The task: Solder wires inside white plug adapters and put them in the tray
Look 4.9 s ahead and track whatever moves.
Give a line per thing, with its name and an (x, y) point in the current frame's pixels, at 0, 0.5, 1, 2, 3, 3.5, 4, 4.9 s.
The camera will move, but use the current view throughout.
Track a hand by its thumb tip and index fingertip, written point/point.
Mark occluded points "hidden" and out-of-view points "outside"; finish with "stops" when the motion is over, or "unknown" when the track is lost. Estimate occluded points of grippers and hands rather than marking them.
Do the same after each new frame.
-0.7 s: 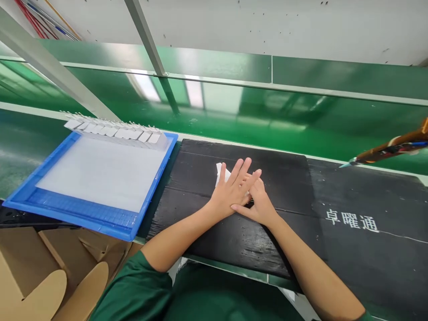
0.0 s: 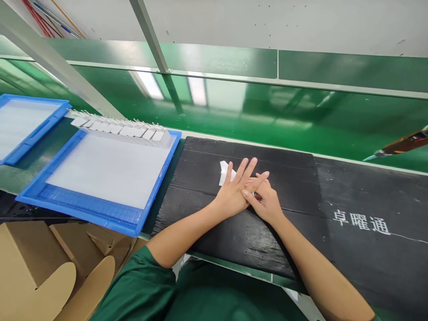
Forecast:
blue tray with a row of white adapters: (106, 174) (106, 174) (106, 174) (99, 176) outside outside outside hidden
empty blue tray with foam liner: (21, 126) (21, 126) (21, 126) (2, 142) outside (88, 177) (107, 179) (103, 177)
left hand: (258, 193)/(268, 172) (250, 184)/(258, 164) (66, 177)/(54, 167) outside outside (106, 220)/(106, 221) (155, 214)/(150, 209) (231, 166)/(235, 159)
right hand: (244, 191)/(239, 187) (250, 189)/(244, 184) (199, 209)/(201, 190) (120, 199)/(161, 167) (79, 155)/(89, 150) (210, 176)/(207, 164) (263, 187)/(257, 178) (283, 181)/(275, 173)

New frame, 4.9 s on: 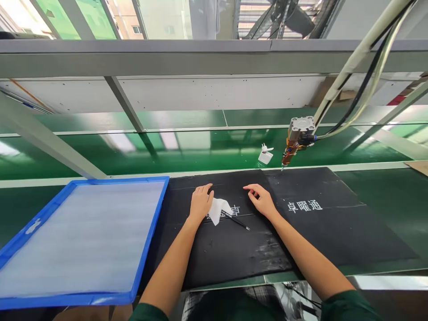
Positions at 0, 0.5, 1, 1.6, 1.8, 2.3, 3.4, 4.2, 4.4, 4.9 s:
white plug adapter: (265, 156) (250, 169) (233, 183) (224, 188) (224, 187) (220, 192) (207, 189) stops
gold pneumatic soldering/dispensing gun: (294, 144) (294, 144) (294, 144) (294, 144) (294, 144) (294, 144) (285, 142) (237, 157) (240, 156) (238, 161)
left hand: (210, 193)/(212, 186) (212, 192)/(212, 183) (219, 196)/(218, 183) (228, 200)/(221, 184) (219, 193)/(220, 184) (231, 203)/(226, 189) (220, 194)/(217, 183) (221, 193)/(217, 185) stops

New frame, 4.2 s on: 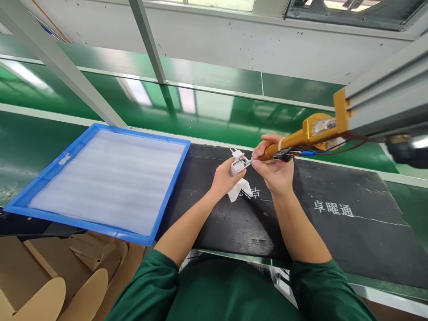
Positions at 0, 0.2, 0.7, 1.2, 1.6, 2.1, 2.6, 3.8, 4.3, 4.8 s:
white plug adapter: (238, 163) (238, 165) (239, 166) (241, 168) (237, 165) (231, 162) (232, 163) (240, 171) (233, 167) (254, 185)
gold pneumatic soldering/dispensing gun: (316, 134) (318, 134) (317, 142) (317, 151) (314, 149) (320, 121) (323, 122) (388, 131) stops
black tweezers: (250, 202) (250, 202) (250, 202) (250, 202) (250, 202) (250, 202) (250, 202) (250, 202) (244, 201) (287, 192)
left hand: (244, 171)/(242, 162) (245, 171)/(242, 162) (244, 173)/(241, 164) (251, 175)/(244, 167) (241, 172)/(239, 161) (238, 163)/(234, 158) (238, 162)/(234, 161) (248, 176)/(242, 174) (240, 171)/(238, 164) (260, 192)/(257, 183)
right hand: (252, 161)/(261, 140) (257, 157)/(261, 140) (253, 170)/(261, 143) (255, 173)/(256, 152) (265, 177)/(262, 148) (269, 152)/(274, 133) (274, 151)/(275, 131) (257, 194)/(263, 194) (252, 203)/(250, 203) (278, 195)/(289, 192)

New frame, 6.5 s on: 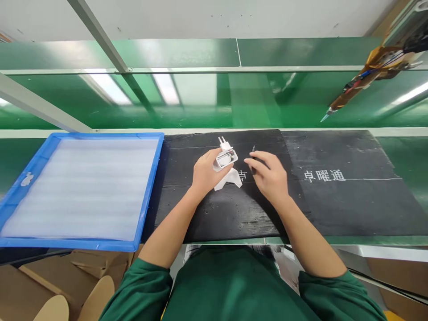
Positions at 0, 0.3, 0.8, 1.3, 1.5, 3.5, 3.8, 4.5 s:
white plug adapter: (226, 157) (221, 162) (221, 157) (222, 162) (223, 162) (186, 143) stops
black tweezers: (252, 162) (241, 175) stops
left hand: (230, 163)/(227, 153) (228, 170)/(222, 164) (225, 161)/(227, 151) (229, 167)/(230, 159) (229, 166)/(229, 157) (178, 137)/(184, 137) stops
right hand: (251, 168)/(241, 164) (244, 175)/(232, 172) (236, 176)/(228, 167) stops

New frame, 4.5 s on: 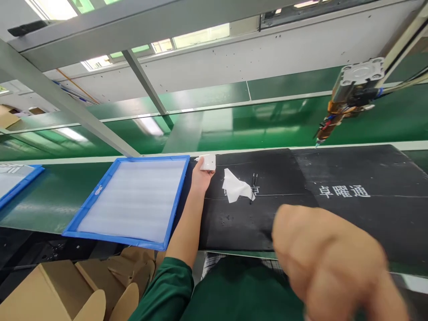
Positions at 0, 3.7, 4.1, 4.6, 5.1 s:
left hand: (202, 159)/(206, 158) (245, 205)/(251, 199) (238, 181)/(243, 181) (239, 187)/(243, 188) (241, 188)/(245, 189)

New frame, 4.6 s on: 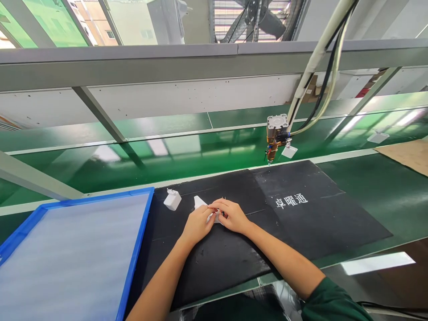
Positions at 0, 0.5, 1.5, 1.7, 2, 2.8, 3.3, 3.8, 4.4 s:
white plug adapter: (289, 151) (289, 151) (292, 166) (293, 168) (293, 170) (226, 192) (216, 204) (214, 206) (205, 204)
black tweezers: (224, 213) (224, 213) (224, 213) (224, 213) (222, 210) (227, 222) stops
white wiping cloth: (203, 206) (203, 206) (203, 206) (203, 206) (200, 209) (192, 211) (189, 217) stops
left hand: (212, 214)/(216, 214) (214, 215)/(218, 214) (215, 214)/(219, 212) (215, 217)/(220, 213) (206, 216)/(212, 214) (213, 216)/(220, 211) (209, 204)/(198, 186) (224, 214)/(214, 192) (215, 207)/(211, 191)

